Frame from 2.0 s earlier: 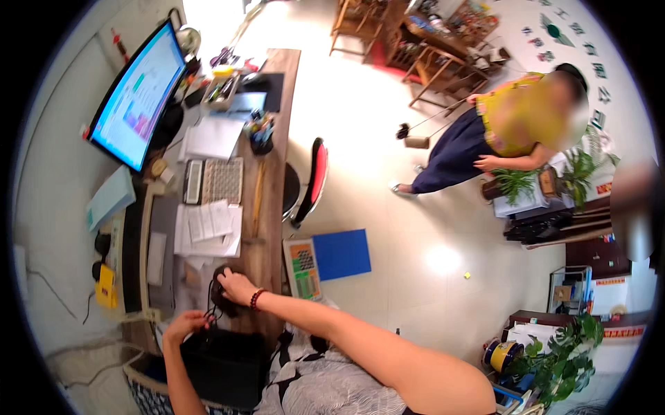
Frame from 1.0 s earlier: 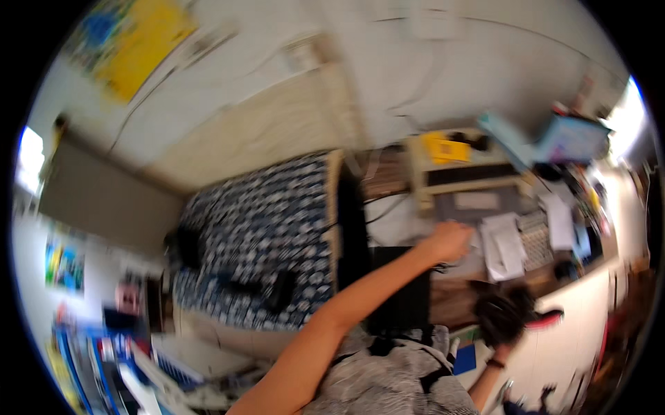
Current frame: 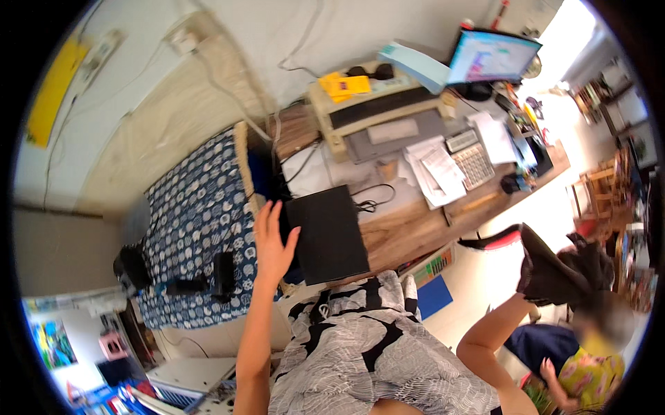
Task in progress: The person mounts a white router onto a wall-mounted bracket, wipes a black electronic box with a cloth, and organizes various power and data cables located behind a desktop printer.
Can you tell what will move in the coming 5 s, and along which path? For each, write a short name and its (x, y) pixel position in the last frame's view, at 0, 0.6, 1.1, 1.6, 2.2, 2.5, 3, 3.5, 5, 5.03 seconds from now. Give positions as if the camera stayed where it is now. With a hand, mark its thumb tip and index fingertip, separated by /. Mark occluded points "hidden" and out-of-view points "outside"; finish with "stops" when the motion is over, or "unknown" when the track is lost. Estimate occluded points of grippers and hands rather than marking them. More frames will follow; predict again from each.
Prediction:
dark brown cloth: (564, 272) (390, 231) (341, 205) (364, 241) (504, 320) (398, 252) (360, 228) (358, 229) (368, 259) (370, 261)
black electronic box: (326, 234) (321, 238) (312, 249) (317, 229) (322, 239) (319, 234) (318, 230) (317, 228) (318, 239) (319, 238)
left hand: (296, 229)/(280, 205) (314, 213)/(299, 186) (298, 213)/(290, 190) (308, 205)/(297, 187) (312, 211)/(301, 190) (311, 207)/(300, 189) (306, 200)/(295, 185) (310, 200)/(298, 184) (311, 209)/(301, 191) (311, 210)/(301, 192)
right hand: (525, 241)/(522, 226) (391, 233)/(391, 225) (309, 218)/(313, 200) (374, 253)/(376, 236) (487, 300)/(487, 284) (397, 266)/(394, 249) (356, 239)/(359, 231) (363, 243)/(365, 231) (369, 270)/(376, 264) (370, 267)/(377, 262)

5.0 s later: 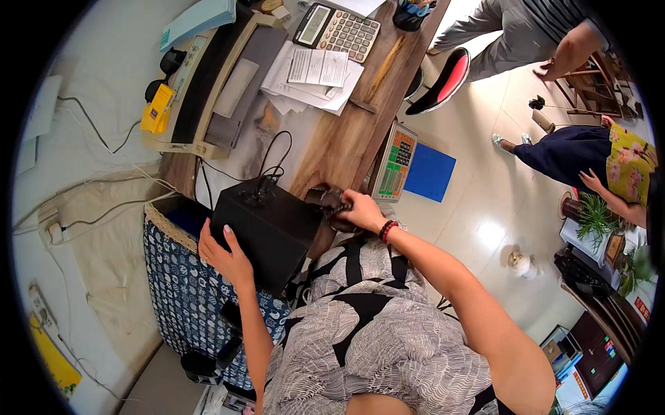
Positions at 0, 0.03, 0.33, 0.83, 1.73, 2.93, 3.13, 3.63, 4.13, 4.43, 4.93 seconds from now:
dark brown cloth: (329, 203) (332, 204) (318, 199) (297, 216) (176, 238) (190, 166) (207, 173) (202, 173) (184, 172) (170, 157) (177, 155)
black electronic box: (266, 233) (265, 233) (265, 232) (263, 226) (301, 212) stops
black power adapter: hidden hidden hidden hidden hidden (166, 122) (166, 122) (177, 120) (182, 151) stops
thin white cable: hidden hidden hidden hidden (111, 239) (145, 152) (162, 134) (169, 112) (163, 130) stops
left hand: (226, 228)/(208, 220) (226, 228)/(208, 221) (228, 227)/(209, 220) (231, 222)/(212, 216) (196, 277)/(193, 266) (165, 178)/(169, 178) (172, 153)/(167, 151) (178, 140)/(179, 139) (182, 170)/(181, 171) (182, 171)/(180, 167) (183, 173)/(177, 167)
right hand: (338, 213)/(341, 200) (335, 209)/(341, 198) (318, 208)/(325, 198) (293, 243)/(286, 227) (156, 217)/(142, 193) (191, 163)/(178, 151) (200, 167)/(189, 154) (204, 173)/(190, 159) (181, 163)/(174, 148) (173, 156)/(162, 138) (182, 174)/(177, 169)

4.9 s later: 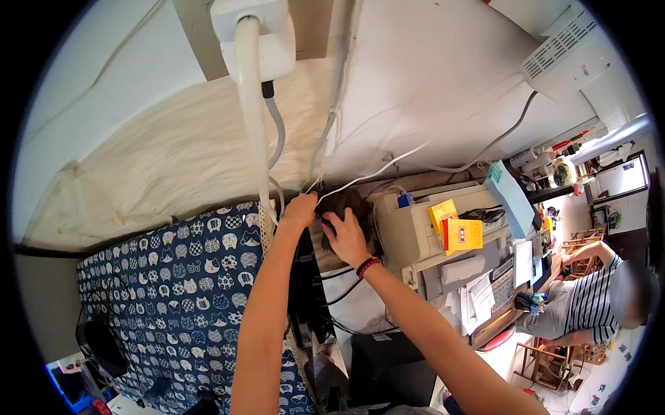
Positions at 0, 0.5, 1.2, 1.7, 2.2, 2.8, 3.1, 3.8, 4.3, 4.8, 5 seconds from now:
dark brown cloth: (345, 210) (361, 227) (353, 255) (344, 217) (348, 260) (351, 202) (340, 202) (328, 221) (334, 245) (346, 224) (352, 209)
black power adapter: (342, 206) (341, 205) (345, 207) (352, 201) (344, 208) (372, 162) (364, 170) (360, 172) (360, 179) (351, 171) (355, 175)
thin white cable: (366, 177) (370, 182) (372, 181) (369, 181) (363, 180) (381, 171) (376, 169) (373, 161) (385, 164) (366, 157) (378, 160)
left hand: (311, 214)/(312, 200) (327, 230)/(324, 201) (319, 223)/(318, 202) (310, 223)/(307, 210) (308, 218)/(308, 205) (338, 169)/(338, 163) (332, 172)/(334, 164) (325, 174)/(330, 166) (338, 179)/(337, 173) (332, 173)/(331, 166) (338, 176)/(338, 167)
right hand: (326, 228)/(327, 217) (359, 217)/(374, 195) (349, 243)/(354, 230) (321, 227)/(322, 210) (345, 254)/(347, 243) (339, 216)/(356, 193) (317, 215)/(318, 195) (325, 227)/(316, 217) (337, 265)/(327, 258) (349, 217)/(343, 201) (348, 212)/(348, 192)

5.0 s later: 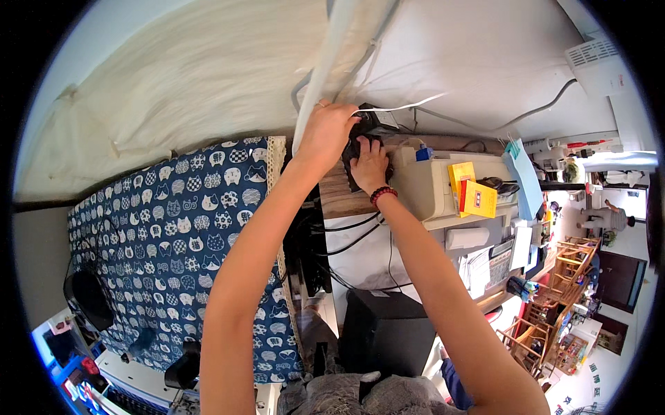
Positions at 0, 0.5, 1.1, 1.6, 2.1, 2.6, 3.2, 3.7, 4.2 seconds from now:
dark brown cloth: (359, 158) (335, 226) (368, 174) (366, 175) (358, 175) (356, 175) (362, 167) (362, 170) (343, 167)
black power adapter: (372, 119) (370, 139) (345, 173) (333, 175) (330, 175) (333, 171) (337, 165) (331, 169) hidden
thin white cable: (398, 108) (388, 119) (388, 135) (384, 138) (384, 142) (377, 133) (376, 132) (372, 136) (364, 123)
left hand: (354, 118)/(354, 109) (342, 143)/(339, 139) (334, 190)/(326, 165) (333, 186)/(327, 161) (332, 187)/(326, 161) (332, 170)/(320, 188) (335, 167)/(323, 178) (330, 180)/(321, 165) (319, 166)/(322, 172)
right hand: (355, 161)/(357, 140) (354, 228)/(342, 227) (359, 182)/(370, 155) (351, 171)/(360, 160) (351, 176)/(360, 162) (343, 178)/(347, 158) (361, 151)/(369, 137) (360, 161)/(364, 147) (335, 172)/(339, 154)

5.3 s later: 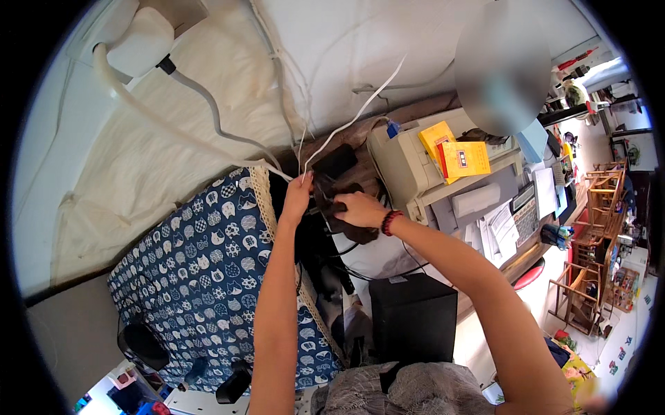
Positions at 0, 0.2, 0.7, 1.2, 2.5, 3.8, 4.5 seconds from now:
dark brown cloth: (346, 213) (335, 192) (338, 198) (342, 156) (348, 182) (339, 220) (460, 265)
black power adapter: (335, 162) (333, 158) (327, 157) (320, 124) (316, 112) (334, 170) (347, 168)
thin white cable: (351, 122) (346, 121) (336, 113) (330, 103) (328, 100) (345, 132) (353, 136)
pair of thick black cables: (344, 248) (344, 248) (344, 248) (344, 248) (344, 248) (344, 248) (362, 217)
left hand: (309, 174)/(310, 188) (308, 175)/(309, 187) (302, 176)/(305, 169) (277, 150)/(282, 150) (286, 143)/(296, 132) (312, 177)/(319, 159) (349, 246)/(338, 225)
right hand: (335, 209)/(334, 198) (335, 195)/(330, 177) (341, 214)/(332, 200) (342, 171)/(340, 146) (363, 202)/(364, 190) (367, 216)/(348, 207) (488, 275)/(482, 255)

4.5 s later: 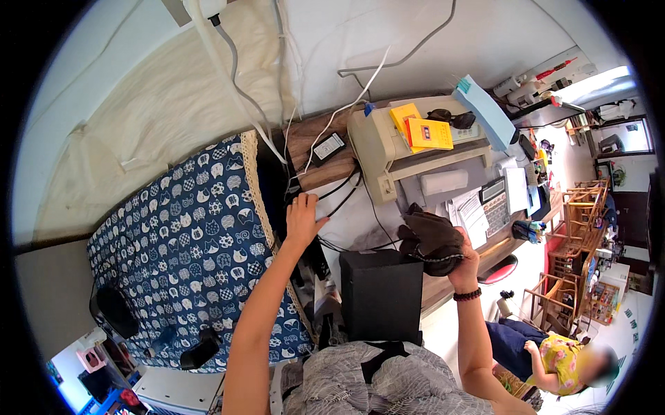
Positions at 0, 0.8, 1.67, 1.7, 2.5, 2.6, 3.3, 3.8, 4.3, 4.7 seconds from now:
dark brown cloth: (429, 240) (402, 235) (361, 210) (362, 212) (353, 179) (350, 180) (331, 202) (343, 216) (349, 222) (350, 222)
black electronic box: (381, 295) (381, 295) (381, 295) (381, 295) (381, 295) (381, 295) (381, 295) (384, 304) (378, 305) (377, 309)
pair of thick black cables: (340, 194) (339, 183) (343, 168) (347, 168) hidden hidden (338, 188) stops
left hand: (325, 221)/(317, 199) (308, 191)/(310, 183) (324, 172)/(327, 168) (327, 175)/(333, 172) (334, 164)/(358, 154) (334, 163)/(358, 154) (343, 262)/(333, 226) (406, 319)/(372, 280) (409, 298)/(369, 267) (400, 304)/(367, 273)
right hand: (457, 250)/(451, 231) (423, 241)/(408, 223) (376, 230)/(364, 208) (376, 232)/(365, 211) (352, 192)/(352, 173) (353, 197)/(351, 177) (342, 206)/(319, 194) (355, 215)/(332, 221) (356, 229)/(339, 233) (354, 229)/(335, 228)

